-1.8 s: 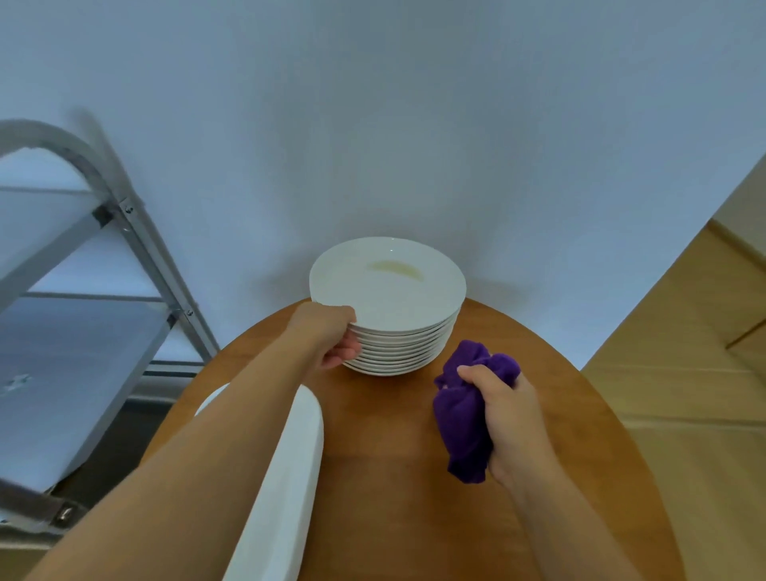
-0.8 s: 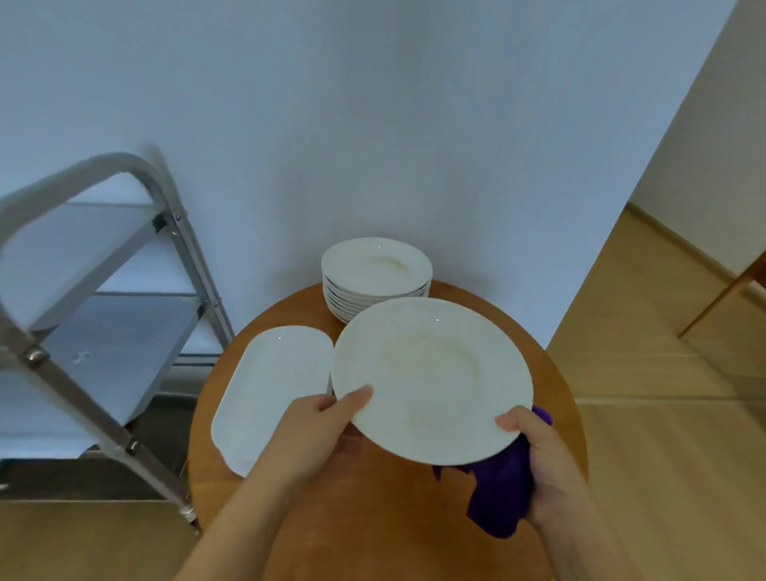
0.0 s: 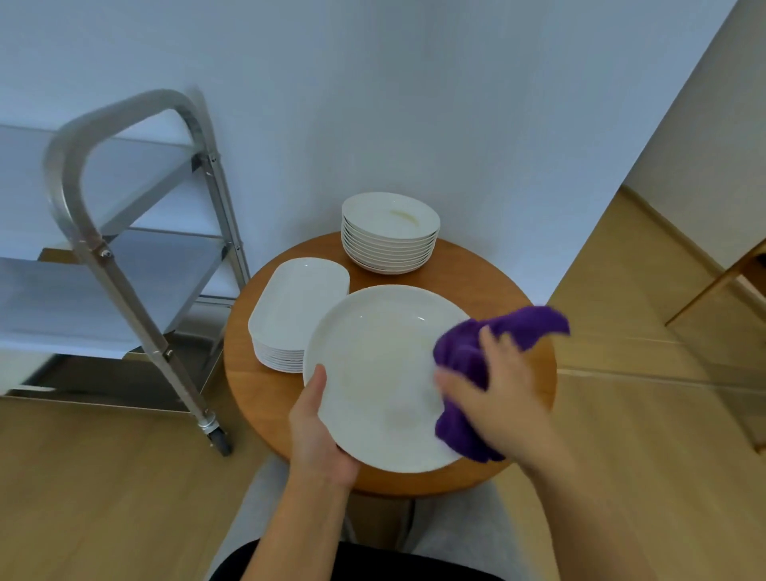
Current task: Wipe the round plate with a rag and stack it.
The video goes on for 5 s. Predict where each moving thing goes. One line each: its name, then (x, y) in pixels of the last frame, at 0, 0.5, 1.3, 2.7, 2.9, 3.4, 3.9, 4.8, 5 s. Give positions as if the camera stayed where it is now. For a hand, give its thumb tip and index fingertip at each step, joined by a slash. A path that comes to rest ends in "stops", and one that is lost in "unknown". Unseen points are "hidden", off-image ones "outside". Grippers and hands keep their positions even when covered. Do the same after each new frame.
purple rag: (479, 365) (415, 366) (459, 407) (484, 433) (516, 349) (408, 329) (469, 334) (462, 384) (454, 372)
round white plate: (395, 377) (433, 419) (402, 409) (399, 358) (371, 354) (400, 391) (395, 308) (405, 338) (404, 353)
left hand: (325, 363)/(343, 349) (356, 388)/(394, 373) (333, 387)/(371, 364) (359, 369)/(344, 335) (363, 361)/(327, 328) (393, 388)/(376, 337) (378, 329)/(350, 296) (431, 354)/(428, 333) (439, 374)/(449, 349)
right hand: (432, 366)/(472, 325) (367, 382)/(386, 325) (407, 424)/(426, 366) (470, 393)/(466, 372) (488, 360)/(494, 340) (395, 371)/(369, 287) (443, 315)/(469, 302) (457, 362)/(450, 357) (447, 335)/(431, 337)

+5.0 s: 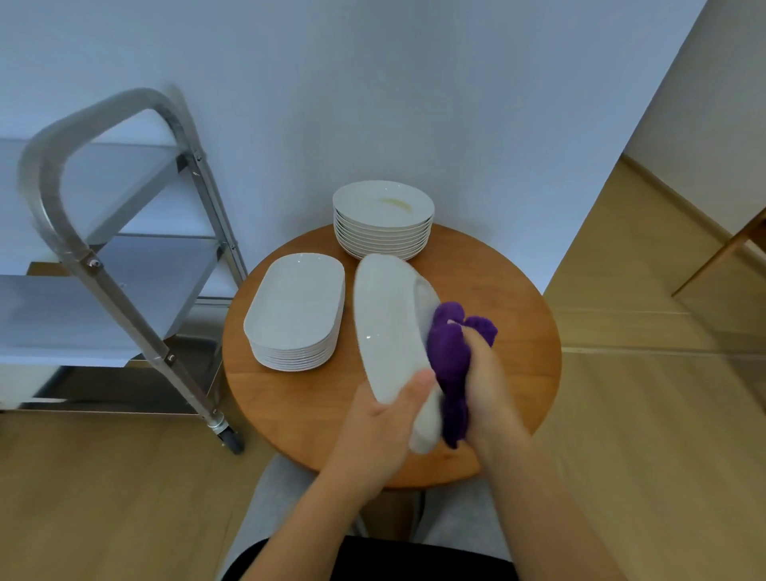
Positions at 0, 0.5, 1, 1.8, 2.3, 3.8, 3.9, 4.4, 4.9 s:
purple rag: (452, 362) (409, 352) (446, 359) (506, 416) (526, 360) (439, 309) (440, 312) (433, 302) (440, 290)
round white plate: (397, 347) (386, 372) (394, 363) (437, 330) (429, 332) (432, 315) stops
round white plate: (383, 204) (383, 204) (383, 204) (383, 204) (383, 204) (389, 195) (389, 195) (385, 195) (411, 208)
left hand: (433, 368)/(441, 341) (375, 336)/(394, 312) (395, 352)/(401, 325) (386, 345)/(329, 298) (390, 374)/(396, 366) (363, 228)/(365, 235) (361, 226)/(364, 235) (358, 223)/(366, 232) (367, 252)/(378, 268)
right hand: (442, 325)/(428, 328) (390, 369)/(380, 351) (424, 367)/(408, 330) (487, 372)/(489, 363) (519, 323)/(537, 309) (434, 283)/(439, 270) (434, 286)/(441, 273) (427, 276)/(436, 266) (438, 232)/(434, 254)

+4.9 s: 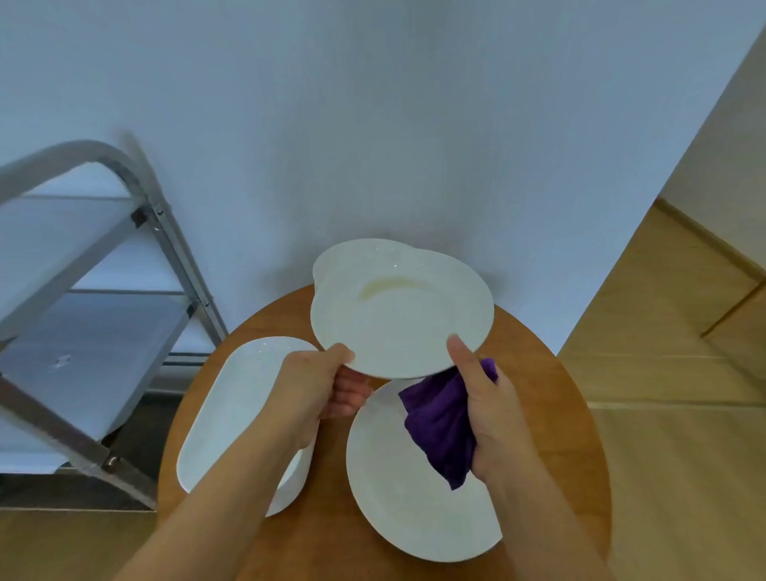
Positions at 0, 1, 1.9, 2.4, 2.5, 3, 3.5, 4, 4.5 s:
purple rag: (445, 419) outside outside (416, 540) outside (339, 563) outside outside outside
round white plate: (402, 313) outside outside outside outside outside outside outside outside
left hand: (347, 352)/(361, 374) outside outside outside outside outside outside (251, 580)/(239, 525) outside/(293, 527)
right hand: (441, 339)/(436, 357) outside/(426, 546) outside outside/(371, 481) outside/(334, 507) outside/(289, 514) outside outside outside/(471, 580)

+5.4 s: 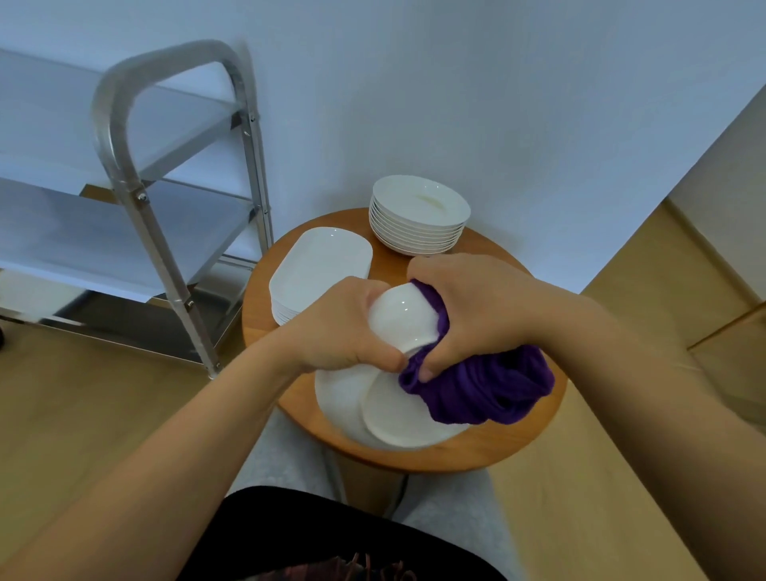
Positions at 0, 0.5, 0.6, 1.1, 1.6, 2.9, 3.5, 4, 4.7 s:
purple rag: (481, 377) (488, 344) (482, 355) (451, 356) (484, 377) (463, 363) (497, 347) (431, 391) (486, 411)
round white plate: (397, 369) (414, 327) (412, 331) (413, 320) (412, 386) (426, 334) (438, 362) (400, 313) (444, 331)
left hand: (413, 367)/(417, 313) (374, 332)/(379, 276) (370, 332)/(371, 278) (377, 323)/(354, 288) (367, 307)/(372, 284) (418, 320)/(410, 295) (458, 377)/(464, 348) (420, 326)/(422, 313) (453, 414)/(470, 334)
right hand: (407, 376)/(408, 300) (465, 305)/(471, 251) (463, 313)/(473, 272) (473, 314)/(480, 319) (462, 321)/(462, 300) (487, 314)/(482, 328) (508, 315)/(511, 311) (432, 357)/(426, 351) (500, 362)/(487, 340)

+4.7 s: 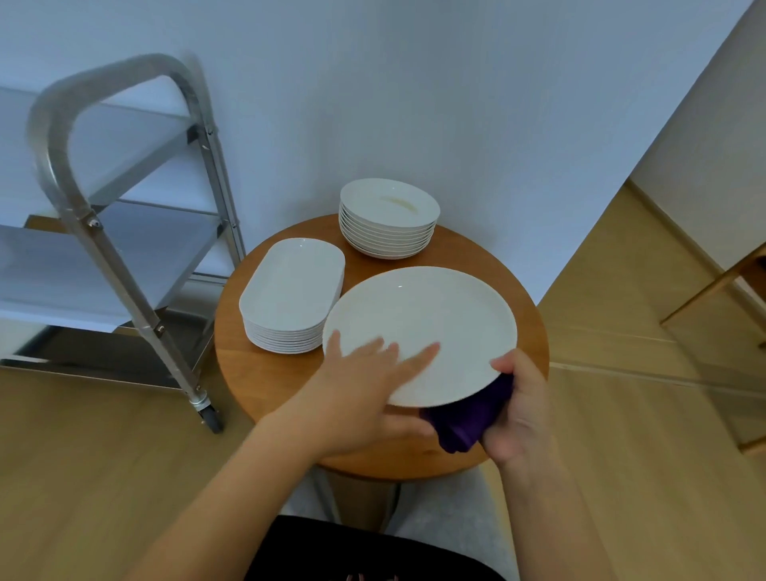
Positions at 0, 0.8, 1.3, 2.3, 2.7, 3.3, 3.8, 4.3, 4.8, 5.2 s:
purple rag: (467, 413) (465, 293) (441, 391) (471, 343) (454, 315) (439, 283) (439, 290) (453, 325) (484, 460) (530, 356)
round white plate: (420, 335) (423, 340) (398, 338) (423, 314) stops
round white plate: (389, 204) (389, 204) (389, 204) (389, 204) (389, 204) (391, 201) (387, 197) (420, 247) (403, 379) (384, 399)
left hand: (434, 421)/(444, 337) (358, 312)/(368, 299) (342, 301)/(349, 299) (361, 319)/(351, 298) (388, 288)/(376, 295) (370, 215)/(362, 224) (356, 204)/(358, 208) (368, 262)/(378, 278) (344, 344)/(348, 337) (307, 360)/(328, 351)
right hand: (476, 363)/(462, 341) (431, 298)/(453, 265) (438, 376)/(436, 381) (472, 323)/(473, 333) (456, 290)/(456, 297) (436, 263)/(437, 256) (441, 267)/(443, 260) (450, 287)/(457, 283) (466, 407)/(456, 392) (525, 351)/(548, 308)

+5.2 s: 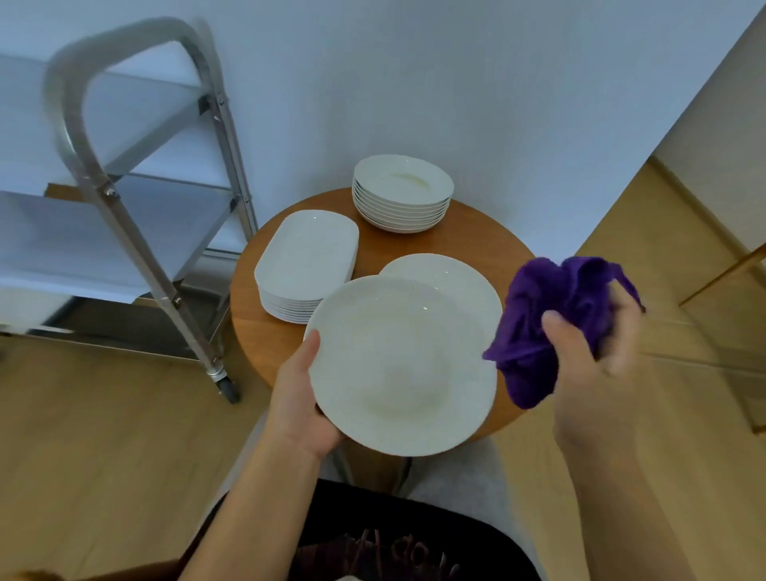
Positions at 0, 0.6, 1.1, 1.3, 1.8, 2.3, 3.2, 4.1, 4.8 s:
purple rag: (553, 321) (353, 354) (428, 414) (440, 359) (385, 371) (435, 329) (457, 337) (444, 341) (446, 396)
round white plate: (401, 365) (398, 384) (386, 375) (400, 386) (425, 443) (415, 391) (409, 320) (418, 305) (414, 301)
left hand: (325, 326)/(346, 318) (315, 339)/(362, 331) (303, 342)/(346, 328) (322, 342)/(359, 333) (347, 352)/(368, 338) (332, 335)/(358, 329) (352, 300)/(349, 295) (365, 296)/(364, 282) (373, 260)/(359, 254)
right hand: (548, 315)/(573, 273) (324, 382)/(327, 323) (435, 435)/(404, 379) (429, 394)/(433, 309) (384, 366)/(360, 333) (428, 332)/(432, 314) (448, 327)/(477, 324) (431, 336)/(454, 336) (445, 347)/(429, 357)

